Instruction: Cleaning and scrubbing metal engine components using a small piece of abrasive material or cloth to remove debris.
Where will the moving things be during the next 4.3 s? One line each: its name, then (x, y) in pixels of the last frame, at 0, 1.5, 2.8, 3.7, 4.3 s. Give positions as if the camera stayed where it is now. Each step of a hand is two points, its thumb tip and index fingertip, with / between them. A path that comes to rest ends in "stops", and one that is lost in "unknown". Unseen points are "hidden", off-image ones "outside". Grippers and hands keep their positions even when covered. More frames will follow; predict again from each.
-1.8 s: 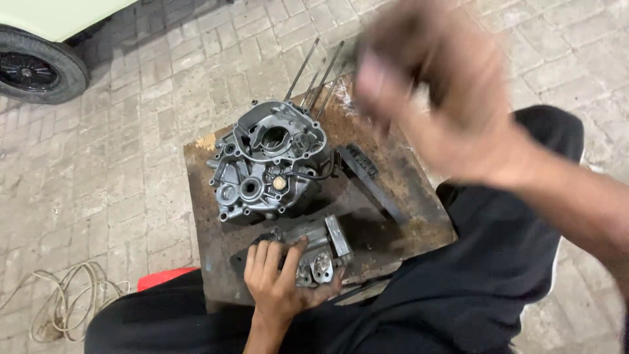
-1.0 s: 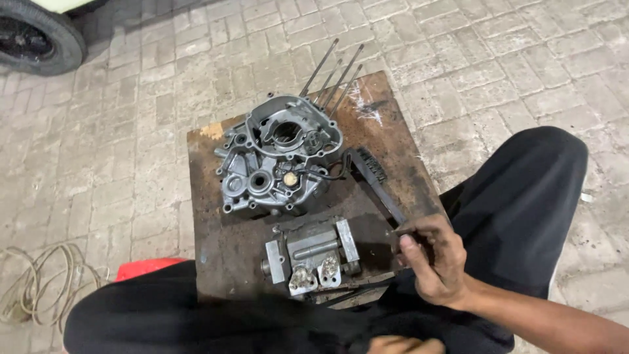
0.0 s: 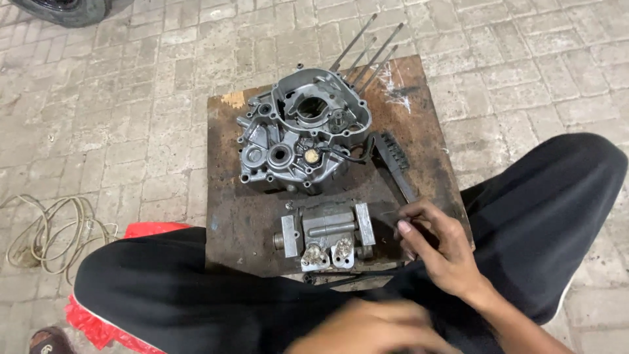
small gray metal engine component with two ports: (326, 236) (324, 230) (326, 216) (330, 217) (327, 224)
flat steel cutter blade: (401, 217) (368, 247) (375, 209) (379, 191) (376, 188)
left hand: (401, 349)/(430, 340) (309, 218)/(311, 208) (310, 207)/(310, 193) (315, 215)/(312, 199) (309, 221)/(312, 202)
right hand: (399, 231)/(395, 224) (368, 256)/(370, 263) (381, 224)/(381, 209) (388, 201)/(376, 191) (381, 194)/(374, 186)

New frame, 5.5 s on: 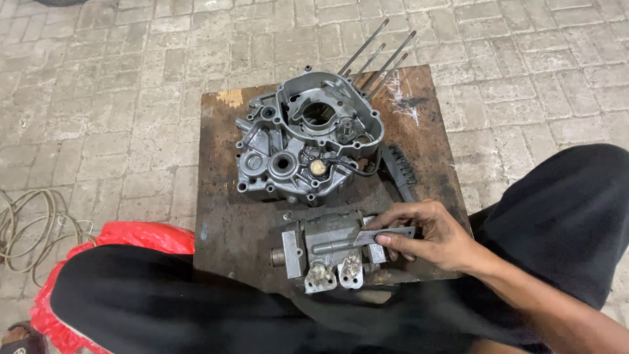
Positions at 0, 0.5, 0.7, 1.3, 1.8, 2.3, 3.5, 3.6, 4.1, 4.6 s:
flat steel cutter blade: (383, 235) (384, 230) (386, 230) (394, 216) (392, 229) (389, 223) (389, 229) (387, 223) (387, 235) (385, 226)
right hand: (380, 238)/(368, 229) (381, 233)/(370, 223) (384, 233)/(372, 221) (400, 225)/(393, 221) (395, 236)/(384, 226) stops

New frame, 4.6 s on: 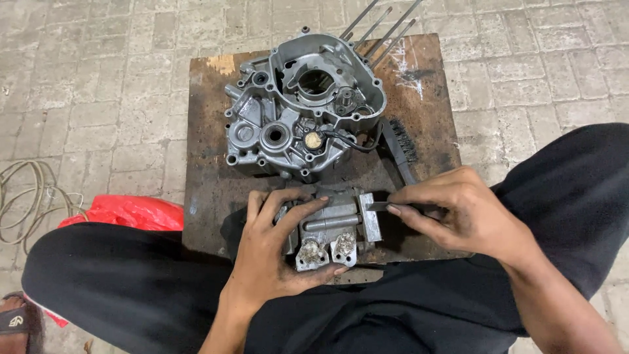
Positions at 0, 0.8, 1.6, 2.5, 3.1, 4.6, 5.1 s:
flat steel cutter blade: (393, 206) (394, 213) (397, 220) (399, 219) (403, 225) (392, 186) (384, 200)
right hand: (400, 218)/(392, 206) (399, 220)/(392, 211) (402, 224)/(393, 218) (407, 233)/(396, 230) (409, 235)/(398, 231) (402, 195)/(385, 175) (395, 210)/(381, 200)

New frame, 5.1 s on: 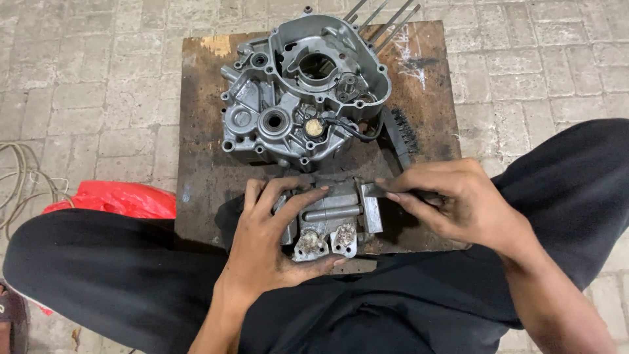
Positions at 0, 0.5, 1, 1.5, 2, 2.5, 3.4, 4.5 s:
flat steel cutter blade: (387, 192) (386, 190) (387, 192) (388, 208) (422, 170) (426, 167) (410, 186) (376, 208)
small dark abrasive piece: hidden hidden hidden hidden (219, 196) (283, 245) (323, 202) hidden
left hand: (340, 261)/(326, 192) (339, 260)/(324, 193) (338, 260)/(324, 193) (338, 259)/(324, 191) (225, 219)/(204, 169) (294, 250)/(320, 216) (298, 236)/(310, 218) (298, 208)/(308, 190)
right hand: (398, 202)/(384, 192) (398, 202)/(383, 191) (398, 205)/(379, 195) (402, 215)/(382, 204) (414, 177)/(408, 164) (422, 173)/(417, 162) (408, 195)/(396, 182) (389, 226)/(371, 215)

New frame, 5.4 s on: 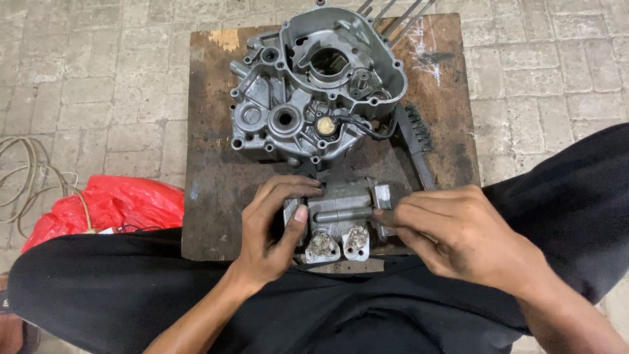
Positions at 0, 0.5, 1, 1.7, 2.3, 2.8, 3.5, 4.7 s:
small gray metal engine component with two ports: (337, 219) (338, 221) (339, 222) (337, 221) (337, 222) (337, 224) (340, 223) (376, 217)
flat steel cutter blade: (387, 216) (388, 223) (389, 223) (385, 221) (386, 221) (382, 229) (410, 208) (435, 181)
left hand: (307, 210)/(316, 194) (307, 211)/(317, 194) (307, 212)/(317, 195) (307, 211)/(317, 195) (308, 211)/(316, 194) (306, 211)/(316, 196) (310, 220)/(313, 196) (340, 241)/(345, 208)
right hand: (402, 232)/(391, 225) (400, 234)/(387, 225) (400, 234)/(386, 224) (396, 232)/(381, 224) (397, 233)/(387, 226) (392, 233)/(375, 226) (409, 218)/(403, 209) (426, 192)/(422, 174)

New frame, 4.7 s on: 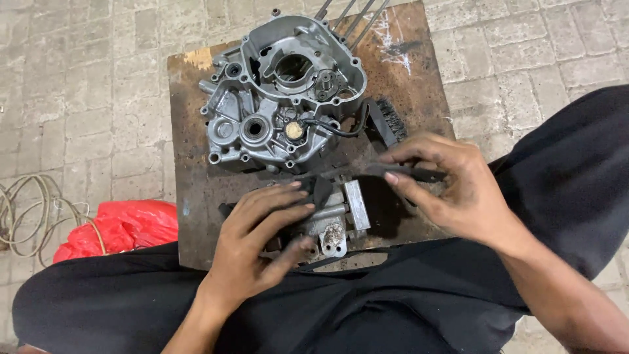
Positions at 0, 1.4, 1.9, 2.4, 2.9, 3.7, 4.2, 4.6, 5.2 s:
small gray metal engine component with two ports: (324, 216) (319, 224) (314, 220) (315, 224) (314, 222) (314, 223) (313, 223) (314, 223) (310, 218)
flat steel cutter blade: (398, 171) (366, 236) (366, 225) (364, 235) (362, 235) (367, 233) (364, 235) (368, 235) (363, 223)
left hand: (311, 242)/(310, 210) (258, 210)/(291, 199) (250, 202)/(289, 193) (252, 201)/(286, 195) (255, 198)/(285, 195) (255, 200)/(284, 198) (254, 204)/(286, 198) (252, 201)/(283, 199) (246, 193)/(284, 193)
right hand: (392, 183)/(384, 167) (388, 248)/(377, 234) (391, 240)/(376, 228) (391, 242)/(378, 235) (395, 243)/(379, 235) (399, 245)/(384, 236) (399, 247)/(386, 238) (400, 250)/(382, 234) (391, 239)/(376, 231)

